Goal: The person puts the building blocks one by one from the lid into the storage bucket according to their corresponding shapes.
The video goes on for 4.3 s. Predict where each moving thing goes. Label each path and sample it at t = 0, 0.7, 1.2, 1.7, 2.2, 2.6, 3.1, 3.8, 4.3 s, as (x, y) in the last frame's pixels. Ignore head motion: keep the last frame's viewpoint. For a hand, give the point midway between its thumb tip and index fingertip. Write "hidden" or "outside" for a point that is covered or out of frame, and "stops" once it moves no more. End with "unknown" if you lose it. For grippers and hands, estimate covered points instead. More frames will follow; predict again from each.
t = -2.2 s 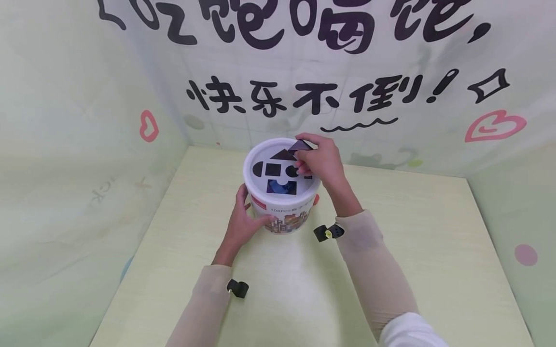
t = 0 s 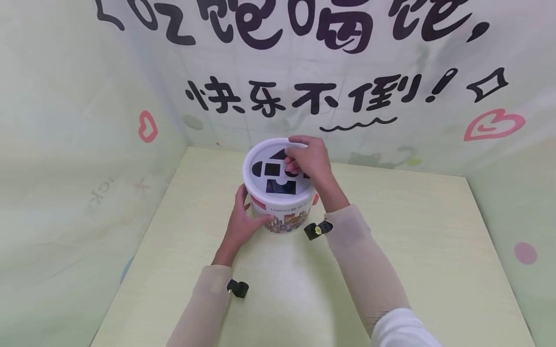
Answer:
right hand: (279, 145) (298, 146) (309, 148) (315, 152) (316, 160) (316, 170) (312, 180) (310, 189) (307, 197)

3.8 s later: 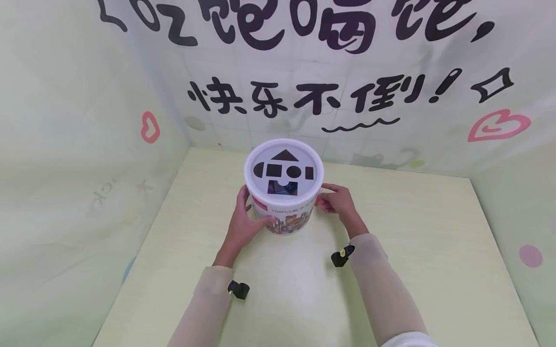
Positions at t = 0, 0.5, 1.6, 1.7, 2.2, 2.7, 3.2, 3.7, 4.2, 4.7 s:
orange-red cylindrical block: (317, 200) (318, 200) (317, 199) (318, 199) (324, 189) (327, 182) (329, 173) (328, 164) (328, 159) (329, 154)
right hand: (312, 190) (309, 198) (307, 199) (307, 199) (314, 190) (317, 183) (318, 173) (317, 164) (318, 159) (317, 155)

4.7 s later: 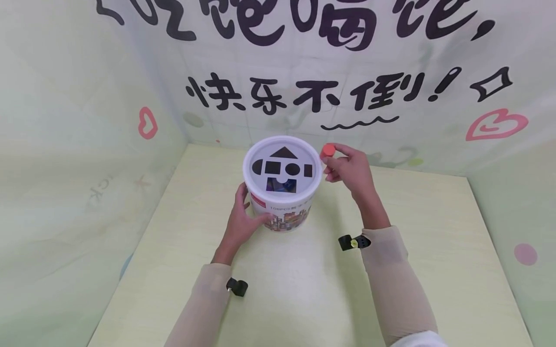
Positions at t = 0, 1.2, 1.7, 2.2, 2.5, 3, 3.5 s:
orange-red cylindrical block: (328, 151) (300, 154) (295, 156) (293, 158) hidden hidden hidden
right hand: (316, 153) (289, 157) (283, 160) (281, 161) (283, 160) (285, 159) (302, 155)

